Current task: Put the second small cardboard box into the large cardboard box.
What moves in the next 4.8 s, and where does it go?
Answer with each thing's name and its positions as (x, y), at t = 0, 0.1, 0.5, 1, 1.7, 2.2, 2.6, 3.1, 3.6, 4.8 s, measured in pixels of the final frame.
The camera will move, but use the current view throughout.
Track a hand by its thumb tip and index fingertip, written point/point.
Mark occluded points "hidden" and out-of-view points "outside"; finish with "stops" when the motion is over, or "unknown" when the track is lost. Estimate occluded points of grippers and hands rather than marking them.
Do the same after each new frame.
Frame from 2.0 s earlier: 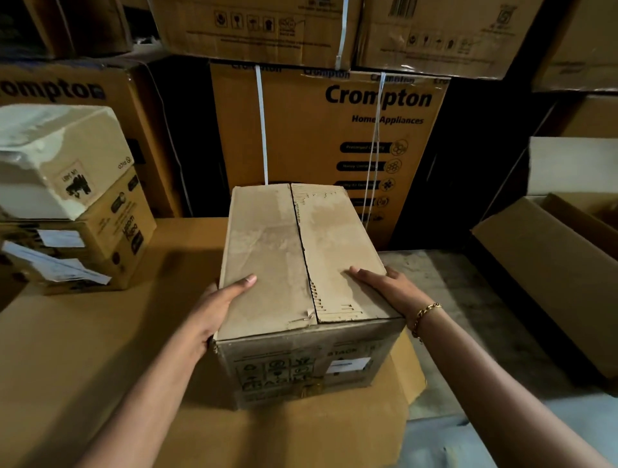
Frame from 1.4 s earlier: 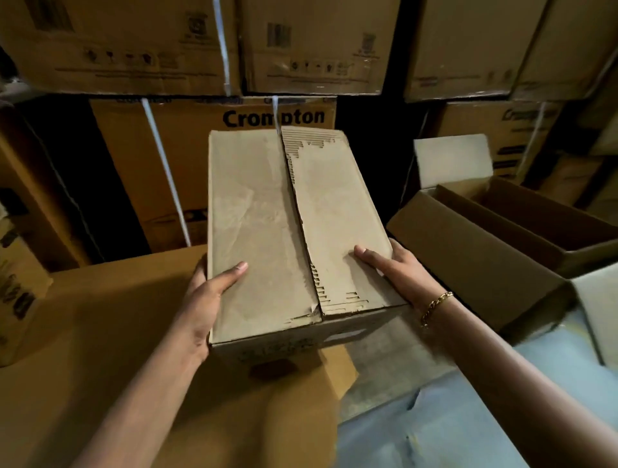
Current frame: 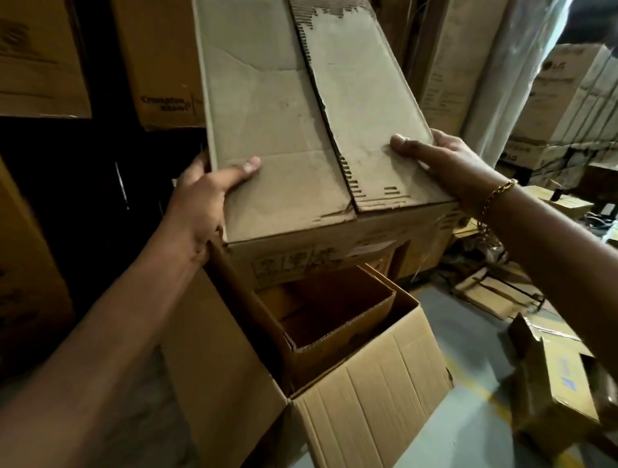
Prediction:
brown cardboard box marked fragile: (323, 150) (324, 152) (345, 198) (352, 213) (338, 247) (311, 277) (312, 279) (315, 278) (319, 277) (322, 281)
left hand: (258, 161)/(244, 150) (265, 153)/(250, 146) (302, 185)/(287, 191) (310, 202)/(299, 211) (306, 244)/(291, 256) (293, 308)/(273, 293) (302, 302)/(279, 293) (326, 293)/(294, 273) (276, 267)/(259, 270) (284, 304)/(257, 307)
right hand: (392, 142)/(397, 141) (388, 132)/(389, 138) (383, 152)/(381, 164) (387, 165)/(377, 176) (366, 209)/(363, 223) (343, 277)/(343, 270) (332, 284)/(330, 265) (341, 264)/(330, 246) (333, 291)/(322, 274) (343, 254)/(346, 263)

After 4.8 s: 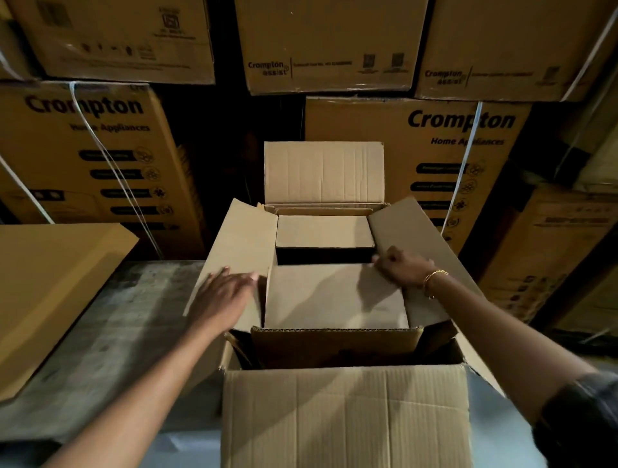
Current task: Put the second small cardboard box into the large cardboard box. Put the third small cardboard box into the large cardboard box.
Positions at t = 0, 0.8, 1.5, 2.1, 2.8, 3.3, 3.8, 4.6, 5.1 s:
brown cardboard box marked fragile: (328, 275) (329, 298) (327, 285) (326, 273) (324, 267) (324, 269) (327, 278) (330, 280) (308, 290)
left hand: (253, 278)/(253, 273) (321, 330)/(290, 343) (318, 305)/(297, 293) (303, 212)/(294, 197) (296, 218)/(290, 188) (295, 227)/(288, 196) (283, 273)/(270, 240) (266, 300)/(243, 267) (176, 266)/(157, 233)
right hand: (374, 254)/(383, 268) (370, 331)/(383, 332) (354, 293)/(366, 281) (350, 222)/(357, 194) (346, 221)/(354, 191) (351, 227)/(361, 198) (379, 282)/(389, 248) (403, 290)/(420, 266) (310, 214)/(324, 183)

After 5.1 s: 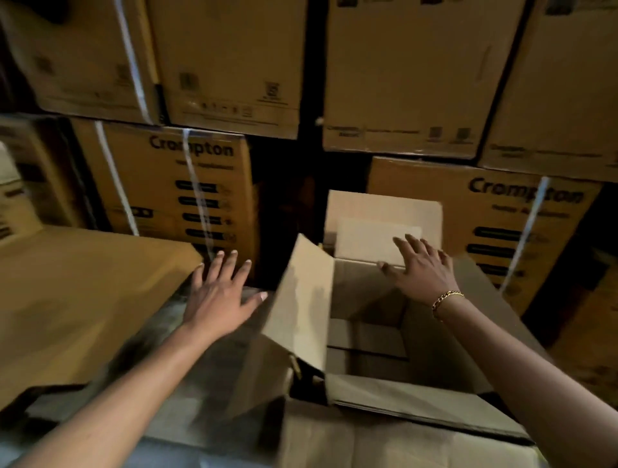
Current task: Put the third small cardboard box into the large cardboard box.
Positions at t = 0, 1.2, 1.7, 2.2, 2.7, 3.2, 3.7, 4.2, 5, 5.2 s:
small whitish cardboard box: (6, 164) (6, 164) (6, 164) (23, 191) (43, 197) (65, 206) (95, 269) (104, 295) (135, 320) (136, 319)
left hand: (264, 290)/(248, 259) outside outside outside outside outside outside outside outside outside
right hand: (382, 262)/(396, 236) outside outside outside outside outside outside outside (8, 272)/(38, 297) (13, 287)/(31, 300)

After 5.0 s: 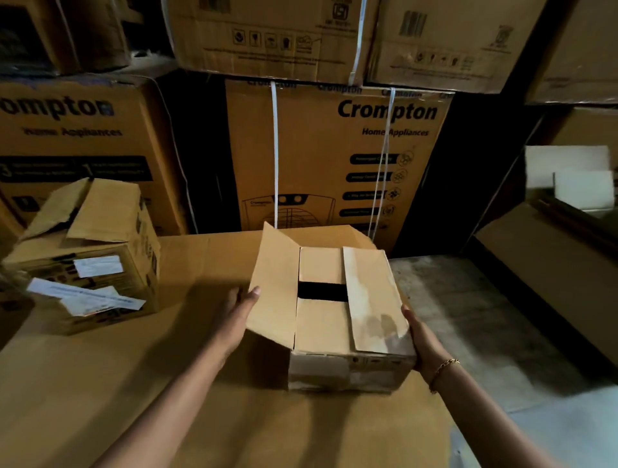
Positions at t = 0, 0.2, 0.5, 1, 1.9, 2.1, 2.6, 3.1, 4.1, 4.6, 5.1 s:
small whitish cardboard box: (338, 318) (343, 316) (347, 317) (431, 277) outside outside outside outside outside outside outside
left hand: (258, 280)/(248, 281) (241, 278)/(265, 294) (318, 306)/(306, 312) (411, 287)/(395, 284) outside outside outside outside outside outside outside
right hand: (400, 303)/(393, 322) (397, 318)/(398, 327) (385, 314)/(402, 324) (490, 304)/(490, 301) outside outside outside outside outside outside outside

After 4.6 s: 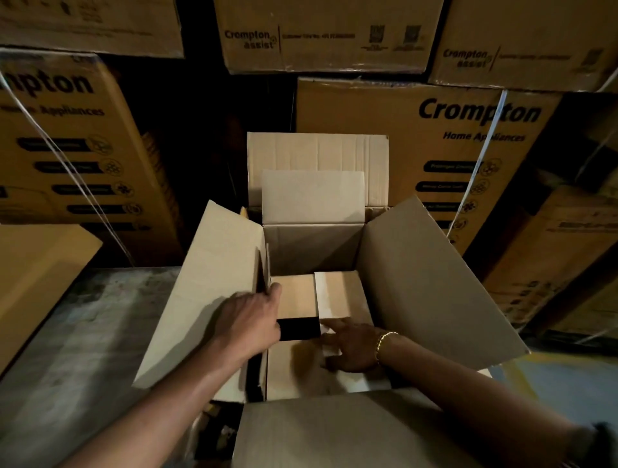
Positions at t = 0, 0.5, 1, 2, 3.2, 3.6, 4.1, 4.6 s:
small whitish cardboard box: (317, 333) (318, 325) (320, 320) (321, 326) (316, 328) (313, 325) (321, 325) (322, 320)
left hand: (274, 315)/(278, 288) (255, 300)/(264, 295) (269, 306)/(264, 288) (290, 383)/(288, 356) (305, 382)/(290, 348) (308, 380)/(291, 333) (308, 382)/(294, 337) (309, 351)/(290, 324)
right hand: (325, 364)/(316, 338) (380, 297)/(376, 259) (363, 305)/(360, 294) (364, 358)/(370, 363) (329, 328)/(324, 311) (312, 316)/(310, 276) (323, 296)/(322, 275) (322, 291)/(326, 279)

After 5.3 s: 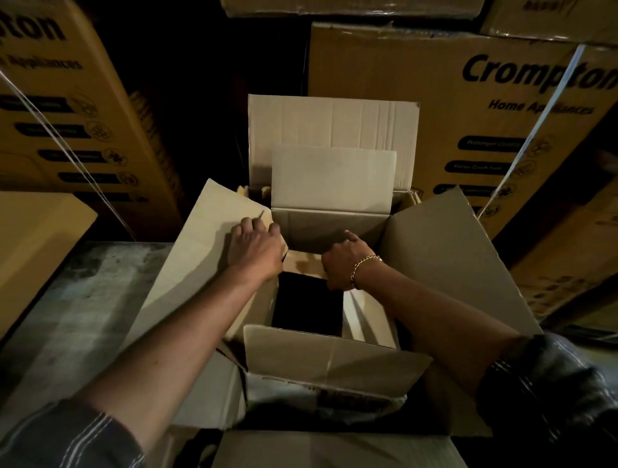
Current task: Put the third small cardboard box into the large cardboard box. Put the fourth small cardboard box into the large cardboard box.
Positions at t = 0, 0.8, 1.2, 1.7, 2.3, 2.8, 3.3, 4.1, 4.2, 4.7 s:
small whitish cardboard box: (319, 323) (327, 320) (334, 308) (336, 305) (335, 314) (344, 317) (344, 324) (325, 338) (325, 338) hidden
left hand: (280, 255)/(270, 229) (281, 263)/(275, 219) (281, 258)/(279, 225) (290, 262)/(281, 223) (291, 300)/(270, 260) (293, 344)/(269, 297) (297, 329)/(267, 288) outside outside unknown
right hand: (327, 277)/(331, 266) (372, 241)/(375, 234) (363, 225)/(362, 216) (355, 284)/(357, 273) (373, 363)/(368, 348) (374, 384)/(366, 358) (384, 365)/(379, 319) (91, 290)/(136, 194) outside outside

